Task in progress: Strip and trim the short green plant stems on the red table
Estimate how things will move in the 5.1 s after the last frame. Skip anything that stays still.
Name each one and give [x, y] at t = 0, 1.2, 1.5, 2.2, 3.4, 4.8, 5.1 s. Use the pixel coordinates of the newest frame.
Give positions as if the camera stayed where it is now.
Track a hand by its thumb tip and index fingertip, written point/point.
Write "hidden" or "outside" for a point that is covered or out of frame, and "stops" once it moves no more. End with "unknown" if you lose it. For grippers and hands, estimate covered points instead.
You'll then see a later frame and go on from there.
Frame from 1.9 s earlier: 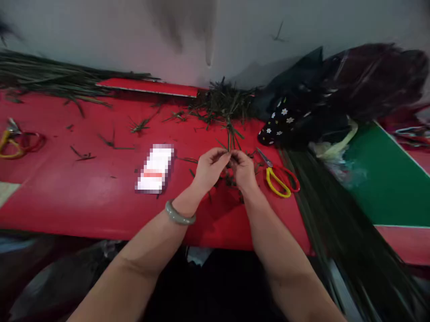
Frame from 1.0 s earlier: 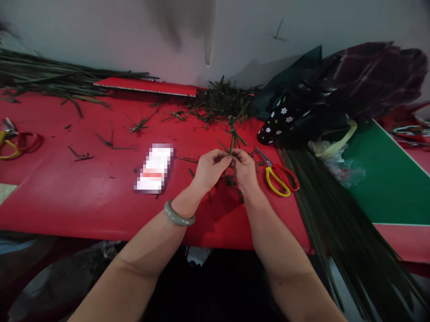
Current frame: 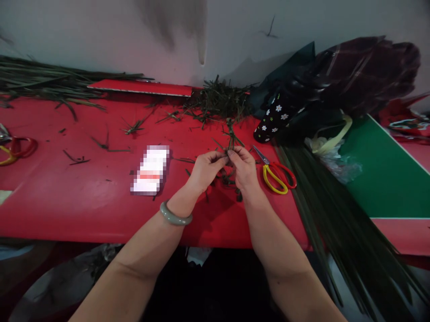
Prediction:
knotted green stem bunch: [230, 143] [231, 146] [232, 146] [232, 146] [215, 143] [233, 145] [234, 145]
left hand: [229, 158]/[229, 161] [227, 157]/[228, 163] [227, 157]/[228, 163] [226, 158]/[228, 163] [209, 146]/[209, 150] [228, 157]/[226, 164] [227, 158]/[228, 161]
right hand: [229, 152]/[229, 150] [228, 154]/[228, 154] [228, 153]/[228, 153] [228, 154]/[230, 154] [238, 149]/[234, 148] [228, 151]/[227, 157] [229, 151]/[225, 155]

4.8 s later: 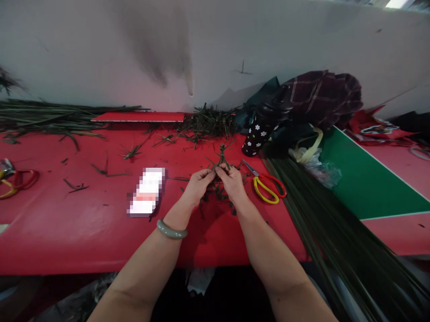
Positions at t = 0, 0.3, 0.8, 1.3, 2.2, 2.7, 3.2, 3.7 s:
knotted green stem bunch: [221, 162] [222, 162] [229, 160] [226, 160] [213, 156] [205, 158] [203, 161] [199, 160]
left hand: [217, 172]/[216, 179] [217, 173]/[218, 176] [213, 170]/[215, 172] [218, 176]/[218, 175] [210, 169]/[213, 169] [211, 169]/[212, 169] [208, 169]/[208, 167] [205, 167]/[204, 163]
right hand: [217, 168]/[217, 173] [218, 167]/[215, 171] [224, 164]/[222, 164] [223, 165]/[220, 164] [217, 170]/[212, 164] [210, 178]/[204, 177] stops

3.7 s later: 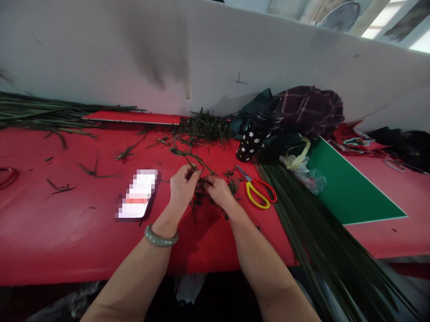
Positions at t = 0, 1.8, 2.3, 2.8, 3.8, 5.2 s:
knotted green stem bunch: [194, 164] [213, 161] [222, 161] [217, 169] [209, 158] [198, 166]
left hand: [200, 171]/[199, 167] [202, 180]/[206, 176] [200, 180]/[203, 178] [201, 180]/[202, 180] [201, 182]/[203, 181] [195, 164]/[197, 159]
right hand: [203, 185]/[197, 184] [208, 176]/[205, 177] [207, 175]/[204, 174] unknown

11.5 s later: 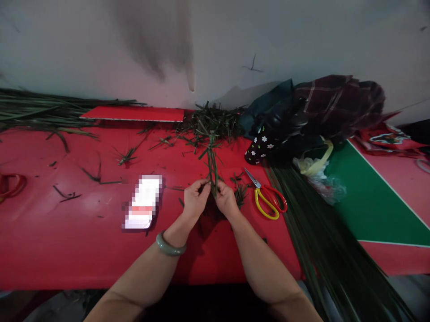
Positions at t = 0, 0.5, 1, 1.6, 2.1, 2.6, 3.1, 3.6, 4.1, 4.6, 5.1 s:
knotted green stem bunch: [212, 165] [213, 164] [215, 165] [222, 162] [229, 161] [226, 163] [228, 165] [229, 165] [235, 169] [232, 168] [225, 166]
left hand: [208, 184]/[210, 182] [208, 184]/[211, 182] [209, 184]/[212, 181] [210, 183]/[214, 182] [211, 184]/[214, 180] [213, 184]/[216, 179] [214, 185]/[218, 181] [214, 185]/[216, 178] [214, 185]/[219, 184] [216, 186]/[221, 185] [213, 184]/[217, 181]
right hand: [211, 186]/[206, 184] [211, 185]/[206, 184] [212, 184]/[207, 184] [217, 182]/[215, 183] [218, 181]/[217, 182] stops

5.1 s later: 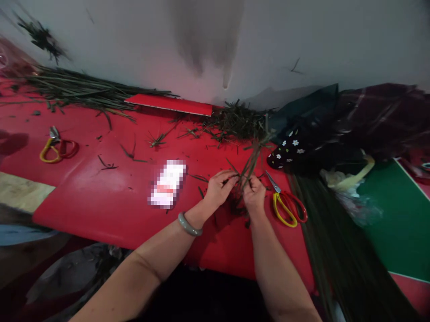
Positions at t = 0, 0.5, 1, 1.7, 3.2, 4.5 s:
knotted green stem bunch: [251, 164] [239, 166] [240, 166] [223, 190] [239, 202] [227, 162]
left hand: [236, 179]/[240, 176] [233, 177]/[237, 177] [232, 179]/[234, 177] [221, 208]/[222, 204] [222, 231]/[227, 230] [240, 174]/[234, 175]
right hand: [243, 179]/[239, 179] [235, 180]/[232, 179] [231, 180]/[228, 178] [245, 224]/[241, 214] [247, 182]/[246, 180] [240, 184]/[239, 182]

